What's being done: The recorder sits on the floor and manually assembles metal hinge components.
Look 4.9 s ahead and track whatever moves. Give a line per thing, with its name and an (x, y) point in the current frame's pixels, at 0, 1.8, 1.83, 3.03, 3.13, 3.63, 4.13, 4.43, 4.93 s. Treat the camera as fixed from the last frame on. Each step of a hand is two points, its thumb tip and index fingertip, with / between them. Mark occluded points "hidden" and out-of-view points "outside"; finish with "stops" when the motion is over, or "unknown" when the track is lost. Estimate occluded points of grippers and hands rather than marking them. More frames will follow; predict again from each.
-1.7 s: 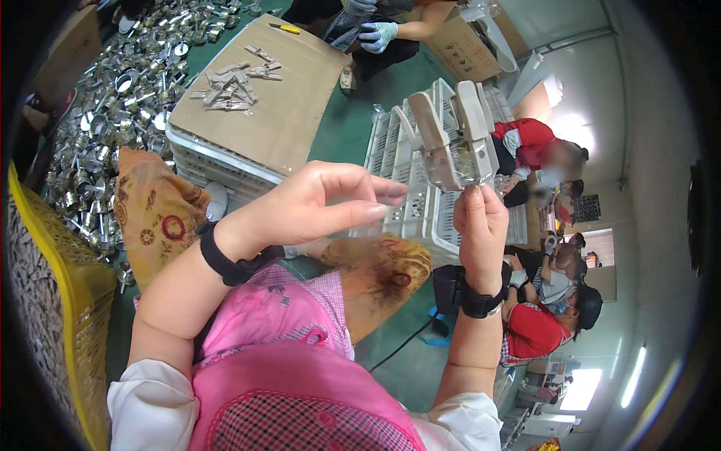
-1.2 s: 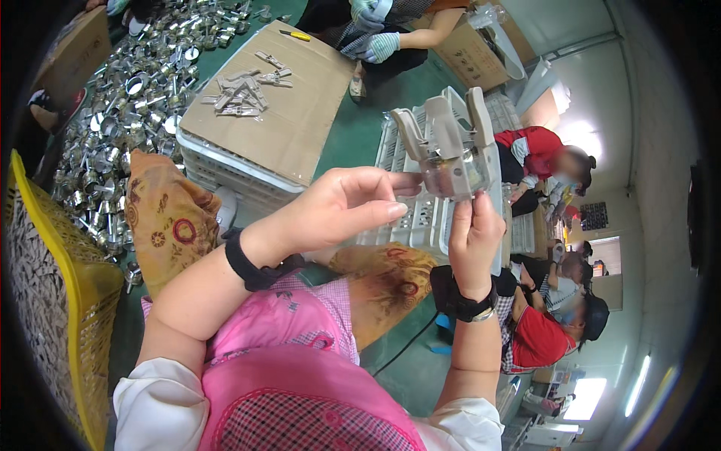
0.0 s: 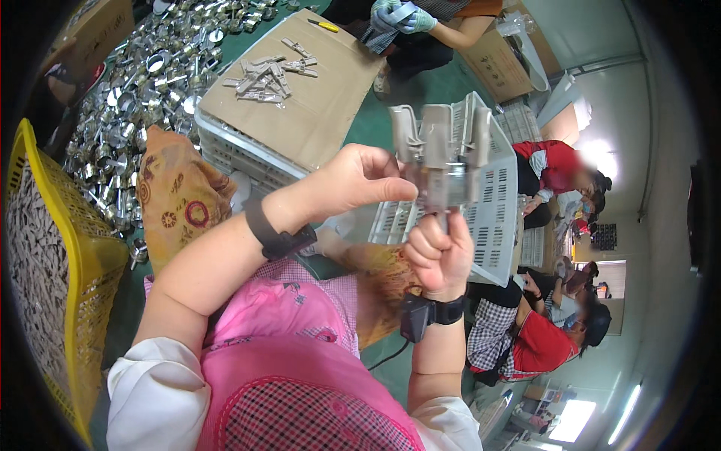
stemmed metal cup with beige plastic tabs: (443, 175) (491, 176) (490, 175) (466, 155) (473, 155) (479, 164) (480, 165) (474, 168) (483, 169)
left hand: (408, 191)/(401, 192) (395, 214)/(374, 220) (398, 214)/(378, 220) (381, 178)/(378, 191) (376, 168)/(374, 185) (374, 134)/(417, 168) (389, 155)/(412, 180) (401, 181)/(403, 190) (412, 191)/(405, 192)
right hand: (462, 204)/(435, 215) (496, 204)/(476, 212) (494, 203)/(474, 209) (477, 187)/(459, 194) (483, 188)/(466, 194) (488, 196)/(473, 201) (491, 197)/(474, 203) (487, 199)/(468, 205) (489, 199)/(466, 211)

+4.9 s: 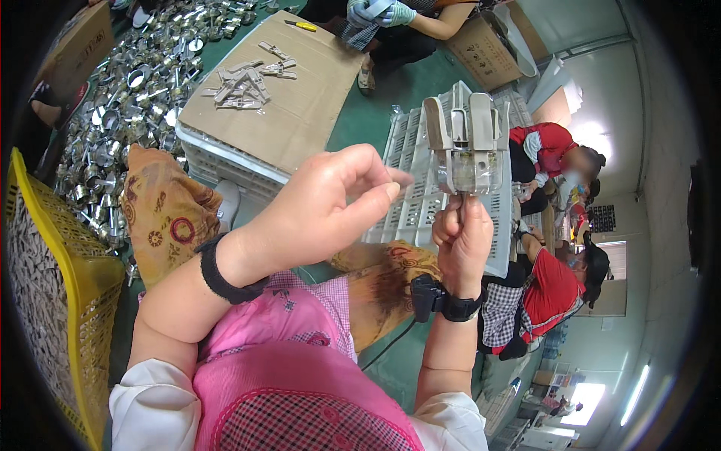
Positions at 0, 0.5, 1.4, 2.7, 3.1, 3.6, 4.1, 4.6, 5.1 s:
stemmed metal cup with beige plastic tabs: (469, 162) (458, 162) (403, 159) (427, 108) (375, 112) (388, 118) (383, 132) (382, 131) (380, 127)
left hand: (390, 193)/(383, 195) (399, 189)/(398, 189) (384, 183)/(378, 184) (434, 157)/(444, 92) (374, 145)/(384, 87) (383, 150)/(395, 91) (376, 166)/(400, 98) (371, 166)/(401, 96) (373, 172)/(398, 92)
right hand: (477, 193)/(453, 207) (467, 192)/(446, 201) (401, 187)/(407, 186) (384, 155)/(393, 124) (346, 136)/(378, 93) (376, 130)/(396, 94) (356, 155)/(394, 106) (354, 154)/(396, 103) (363, 138)/(393, 101)

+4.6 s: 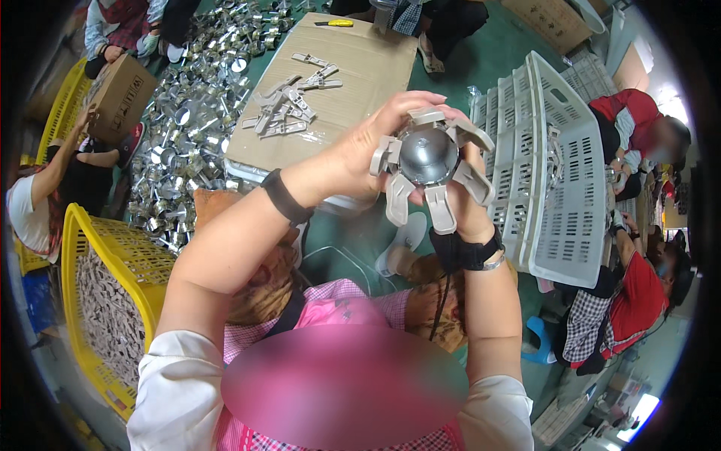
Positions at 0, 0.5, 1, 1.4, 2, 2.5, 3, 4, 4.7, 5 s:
stemmed metal cup with beige plastic tabs: (428, 157) (424, 152) (424, 150) (422, 148) (408, 115) (431, 100) (431, 102) (452, 100) (463, 107) (465, 107)
left hand: (422, 201)/(441, 109) (420, 213)/(438, 101) (425, 208)/(433, 99) (420, 205)/(432, 90) (378, 112)/(411, 80) (438, 113)/(410, 70) (423, 106)/(396, 66) (446, 148)/(410, 58) (449, 156)/(417, 57) (463, 151)/(429, 57)
right hand: (400, 188)/(444, 113) (407, 167)/(438, 112) (405, 172)/(439, 106) (402, 169)/(441, 106) (399, 168)/(387, 152) (403, 134)/(401, 128) (403, 128)/(398, 121) (420, 129)/(412, 125) (429, 133)/(419, 129) (430, 134)/(432, 113)

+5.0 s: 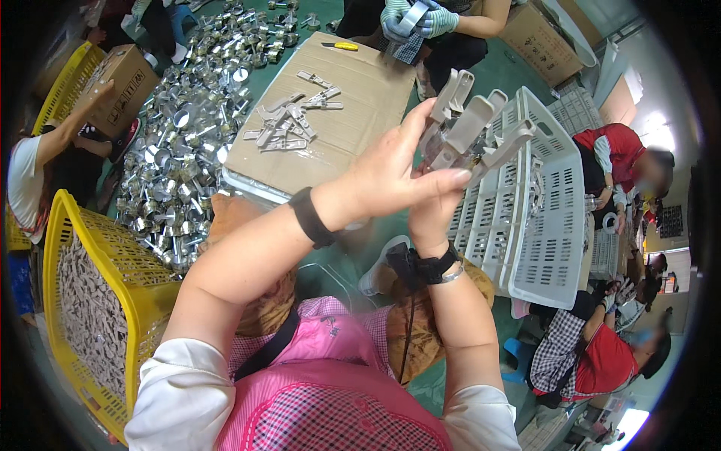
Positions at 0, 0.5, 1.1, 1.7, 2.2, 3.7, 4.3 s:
stemmed metal cup with beige plastic tabs: (464, 142) (461, 149) (444, 129) (448, 129) (448, 128) (461, 131) (468, 129)
left hand: (462, 181)/(438, 95) (460, 172)/(432, 101) (440, 133)/(435, 102) (430, 155)/(442, 107) (425, 158)/(438, 106) (420, 145)/(446, 109) (428, 165)/(434, 97)
right hand: (430, 164)/(432, 145) (420, 166)/(420, 149) (425, 149)/(418, 161) (427, 149)/(420, 162) (424, 153)/(420, 161) (445, 160)/(447, 183) (474, 158)/(472, 187)

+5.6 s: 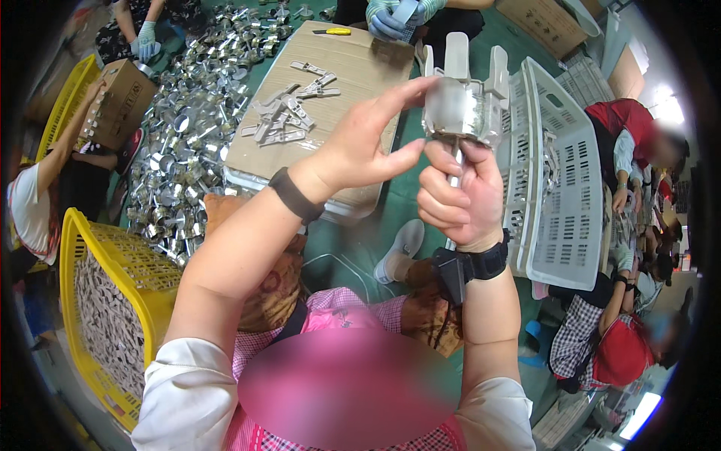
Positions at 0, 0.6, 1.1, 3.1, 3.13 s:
stemmed metal cup with beige plastic tabs: (462, 106) (452, 110) (464, 117) (445, 169) (441, 170)
left hand: (430, 150)/(435, 80) (422, 137)/(433, 88) (434, 149)/(430, 71) (433, 219)/(436, 110) (430, 221)/(435, 115)
right hand: (471, 138)/(464, 169) (430, 148)/(436, 177) (464, 157)/(464, 185) (426, 195)/(420, 168) (423, 195)/(420, 168)

